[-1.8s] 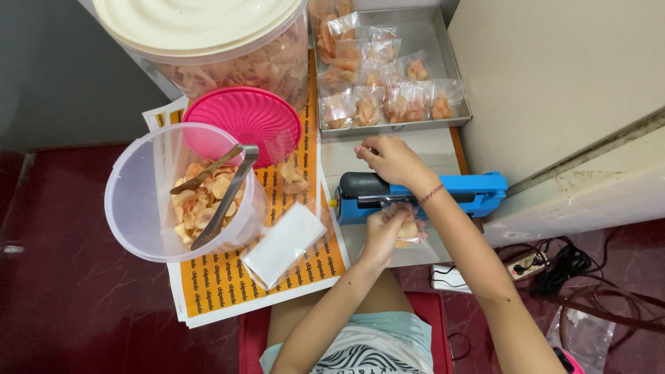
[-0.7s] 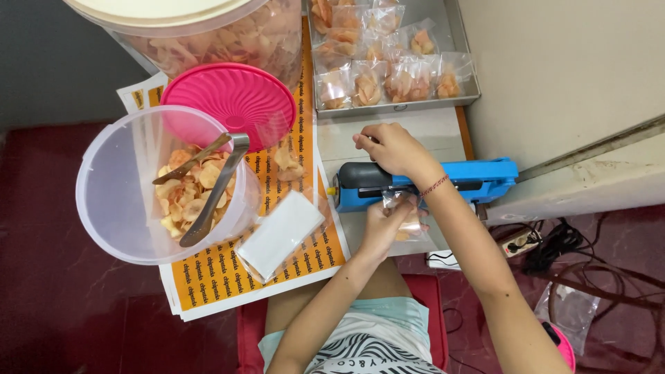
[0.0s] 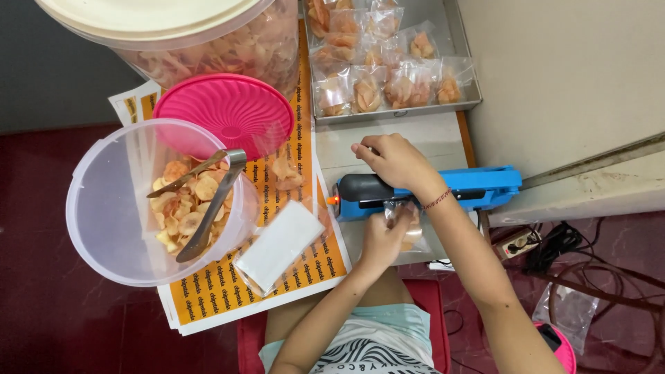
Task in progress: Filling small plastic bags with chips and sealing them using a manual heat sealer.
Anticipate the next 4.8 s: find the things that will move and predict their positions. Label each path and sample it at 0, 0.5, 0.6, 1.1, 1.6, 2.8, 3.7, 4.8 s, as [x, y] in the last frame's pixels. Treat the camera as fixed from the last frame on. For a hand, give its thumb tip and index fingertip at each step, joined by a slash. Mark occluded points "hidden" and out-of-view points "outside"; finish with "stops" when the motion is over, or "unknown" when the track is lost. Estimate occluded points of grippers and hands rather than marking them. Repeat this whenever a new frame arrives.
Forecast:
left hand: [411, 209]/[406, 234] [421, 213]/[400, 242] [420, 225]/[378, 256] [392, 104]/[382, 91] [396, 120]/[384, 127] [394, 118]/[387, 123] [395, 119]/[387, 124] [394, 252]/[375, 227]
right hand: [357, 145]/[358, 156] [358, 147]/[358, 157] [356, 147]/[357, 158] [366, 150]/[362, 147] [374, 159]/[370, 161] [375, 160]/[373, 166] [374, 159]/[374, 167] [374, 142]/[368, 148]

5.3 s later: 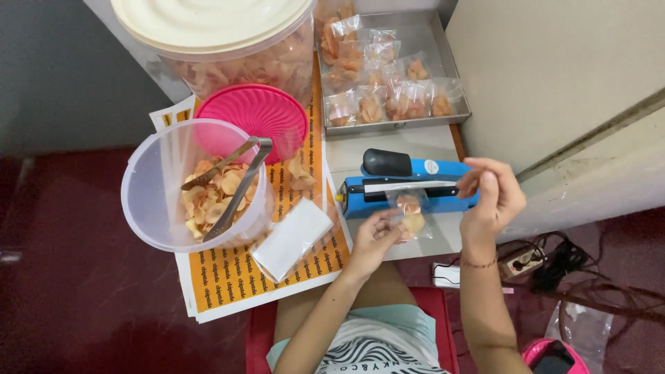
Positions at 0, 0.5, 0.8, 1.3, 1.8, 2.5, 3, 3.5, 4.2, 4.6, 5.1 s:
small clear bag of chips: [409, 217] [409, 217] [403, 220] [394, 244] [389, 258] [392, 262] [373, 253] [453, 51] [395, 64] [414, 70] [414, 70]
small clear bag of chips: [299, 172] [299, 172] [299, 172] [299, 172] [299, 172] [299, 172] [299, 172] [299, 172] [306, 176] [306, 172] [375, 206]
left hand: [403, 228]/[399, 210] [402, 228]/[401, 211] [395, 241]/[391, 220] [380, 231]/[387, 217] [372, 239]/[370, 226] [387, 249]/[385, 238] [364, 242]/[366, 238] [312, 197]/[304, 172] [307, 184]/[307, 176] [309, 175]/[310, 170] [367, 245]/[374, 231]
right hand: [488, 171]/[465, 162] [444, 204]/[428, 200] [428, 211]/[416, 207] [412, 235]/[406, 228] [411, 249]/[407, 250] [397, 244]/[393, 246] [388, 244]/[380, 244] [476, 28]/[470, 35] [394, 49]/[399, 40] [382, 125]/[371, 104] [390, 225]/[393, 184]

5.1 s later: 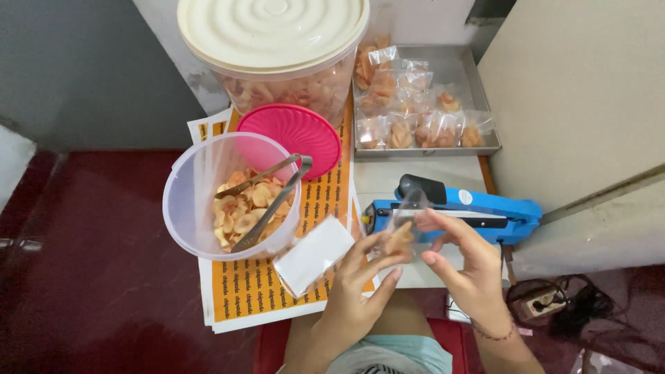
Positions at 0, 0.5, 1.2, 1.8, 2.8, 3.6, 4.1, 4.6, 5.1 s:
small clear bag of chips: [401, 232] [395, 273] [385, 281] [387, 280] [386, 302] [387, 302] [393, 295] [387, 300] [386, 301]
left hand: [398, 271]/[406, 258] [401, 264]/[394, 246] [383, 249]/[368, 255] [378, 241]/[370, 250] [382, 264]/[369, 262] [381, 270]/[382, 264] [385, 260]/[366, 242] [384, 267]/[385, 255] [380, 270]/[387, 266]
right hand: [424, 253]/[429, 213] [420, 260]/[413, 256] [407, 250]/[404, 245] [401, 247]/[399, 247] [396, 272]/[395, 283] [391, 270]/[396, 282] [400, 257]/[399, 262] [405, 274]/[402, 256] [423, 272]/[407, 273]

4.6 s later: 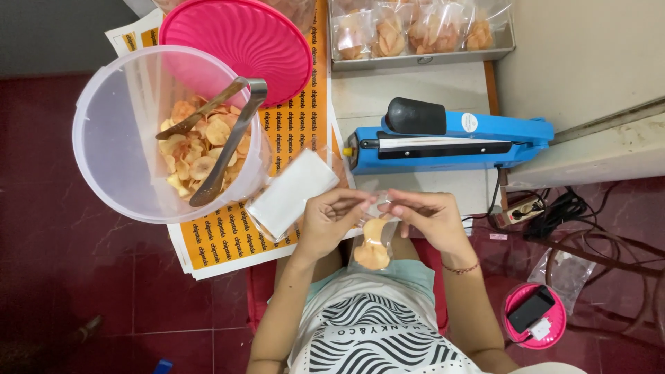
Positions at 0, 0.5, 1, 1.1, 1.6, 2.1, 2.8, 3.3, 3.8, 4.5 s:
small clear bag of chips: [373, 239] [372, 243] [374, 235] [374, 235] [375, 232] [380, 226] [393, 208] [417, 186] stops
left hand: [369, 205]/[371, 191] [365, 213]/[373, 208] [376, 216]/[374, 192] [375, 215]/[374, 192] [377, 205]/[380, 197] [370, 203]/[378, 183] [403, 187]/[405, 187] [435, 157]/[428, 170] [436, 157]/[431, 163] [434, 157]/[430, 162]
right hand: [394, 210]/[390, 190] [414, 209]/[396, 211] [392, 216]/[392, 207] [389, 213]/[390, 207] [388, 207]/[392, 206] [402, 200]/[405, 195] [474, 128]/[454, 150] [392, 84]/[395, 107] [383, 90]/[383, 110] [387, 90]/[385, 108]

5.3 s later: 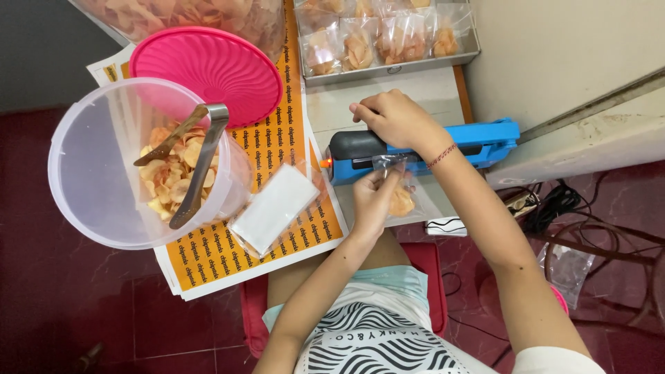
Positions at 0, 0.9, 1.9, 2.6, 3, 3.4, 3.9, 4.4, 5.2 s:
left hand: [410, 163]/[407, 169] [391, 81]/[377, 87] [393, 79]/[378, 93] [391, 79]/[377, 87] [392, 79]/[378, 87] [393, 78]/[379, 88] [394, 78]/[380, 87] [369, 157]/[377, 136] [394, 203]/[385, 177]
right hand: [354, 105]/[355, 123] [368, 113]/[367, 116] [368, 117]/[367, 120] [369, 117]/[368, 122] [369, 117]/[369, 122] [369, 116]/[367, 121] [363, 112]/[365, 122] [356, 106]/[362, 123] [355, 95]/[361, 119]

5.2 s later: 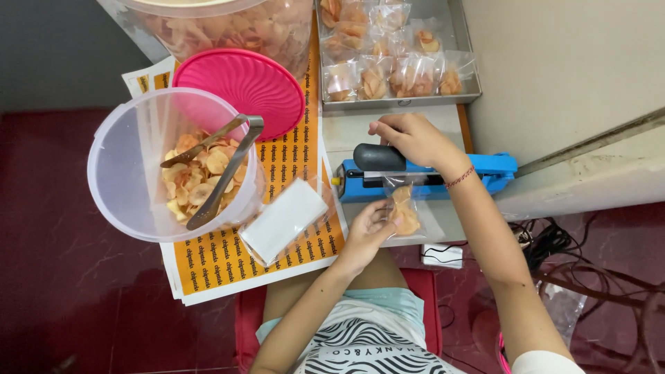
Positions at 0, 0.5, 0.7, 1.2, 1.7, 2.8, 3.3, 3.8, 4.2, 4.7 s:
small clear bag of chips: [403, 209] [399, 204] [395, 202] [379, 224] [343, 212] [374, 239] [375, 244] [379, 246] [376, 243] [377, 254]
left hand: [400, 223]/[392, 199] [391, 214]/[398, 204] [384, 211]/[395, 202] [370, 237]/[372, 216] [334, 235]/[325, 198] [356, 258]/[356, 228] [363, 264]/[366, 232] [363, 265]/[363, 233] [348, 249]/[356, 230] [339, 248]/[355, 241]
right hand: [373, 121]/[376, 143] [373, 123]/[377, 142] [373, 123]/[377, 144] [376, 124]/[374, 140] [428, 105]/[414, 104] [428, 216]/[416, 213] [412, 214]/[416, 214] [461, 195]/[419, 208] [406, 244]/[406, 229] [408, 266]/[412, 243]

